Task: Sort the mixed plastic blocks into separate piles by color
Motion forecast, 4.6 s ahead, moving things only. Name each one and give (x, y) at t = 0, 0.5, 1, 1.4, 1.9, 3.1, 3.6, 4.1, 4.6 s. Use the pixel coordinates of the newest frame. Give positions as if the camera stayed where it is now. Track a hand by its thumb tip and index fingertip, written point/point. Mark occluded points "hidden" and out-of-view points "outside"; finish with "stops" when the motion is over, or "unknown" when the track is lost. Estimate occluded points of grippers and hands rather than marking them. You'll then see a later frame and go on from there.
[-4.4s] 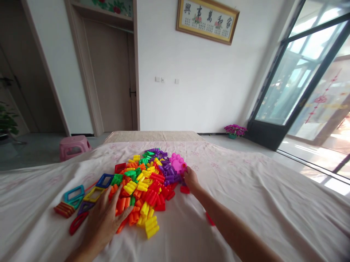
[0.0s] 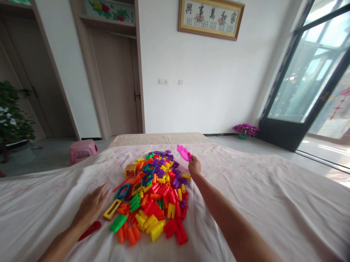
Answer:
pink paw-shaped plastic toy: (184, 153) (164, 154) (153, 165) (180, 166) (171, 169) (151, 154) (143, 162) (173, 171) hidden
pile of mixed plastic blocks: (153, 193) (153, 194) (150, 209) (158, 204) (153, 195) (150, 198) (144, 209) (150, 211) (154, 207)
left hand: (111, 193)/(114, 185) (131, 167)/(133, 163) (130, 174)/(134, 168) (144, 247)/(153, 208) (161, 218)/(167, 213) (109, 188)/(114, 178) (111, 187)/(120, 180) outside/(118, 209) (155, 202)/(154, 183)
right hand: (190, 157)/(187, 156) (171, 159)/(170, 159) (168, 169)/(166, 171) (190, 172)/(186, 173) (183, 173)/(179, 174) (160, 156)/(158, 157) (157, 164)/(156, 165) (182, 179)/(181, 179) unknown

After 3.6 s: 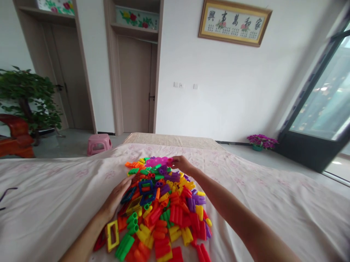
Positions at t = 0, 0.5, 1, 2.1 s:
pink paw-shaped plastic toy: (158, 162) (186, 174) hidden (201, 167)
pile of mixed plastic blocks: (157, 207) (162, 208) (166, 205) (155, 194)
left hand: (130, 181)/(136, 176) (129, 258)/(135, 203) (170, 202)/(170, 183) (210, 253)/(210, 232)
right hand: (171, 166)/(170, 166) (195, 184)/(193, 184) unknown

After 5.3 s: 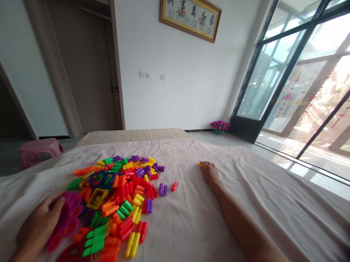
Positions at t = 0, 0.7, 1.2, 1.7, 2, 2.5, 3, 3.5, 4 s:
purple plastic block: (161, 168) (161, 168) (168, 168) (174, 168) (174, 168) (175, 165) stops
purple plastic block: (163, 190) (163, 190) (163, 190) (163, 190) (163, 190) (163, 190) (163, 190) (173, 164) (182, 164)
right hand: (202, 167)/(200, 163) (177, 167)/(174, 163) (170, 164)/(167, 165) (177, 170)/(174, 166) (177, 170)/(174, 166) (178, 169)/(174, 165) (167, 174)/(164, 171) (174, 165)/(175, 165) (183, 166)/(182, 163)

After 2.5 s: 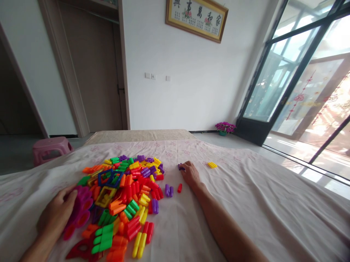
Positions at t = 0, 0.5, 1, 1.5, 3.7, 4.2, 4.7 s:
purple plastic block: (169, 191) (169, 191) (178, 166) (188, 166) (185, 164) stops
red single-peg block: (179, 188) (179, 188) (179, 188) (179, 188) (179, 188) (200, 169) (201, 174)
right hand: (184, 170)/(180, 166) (173, 175)/(170, 172) (180, 166)/(181, 166) (188, 168)/(187, 164) (179, 186)/(179, 182) (201, 172)/(197, 168) (197, 176)/(197, 172)

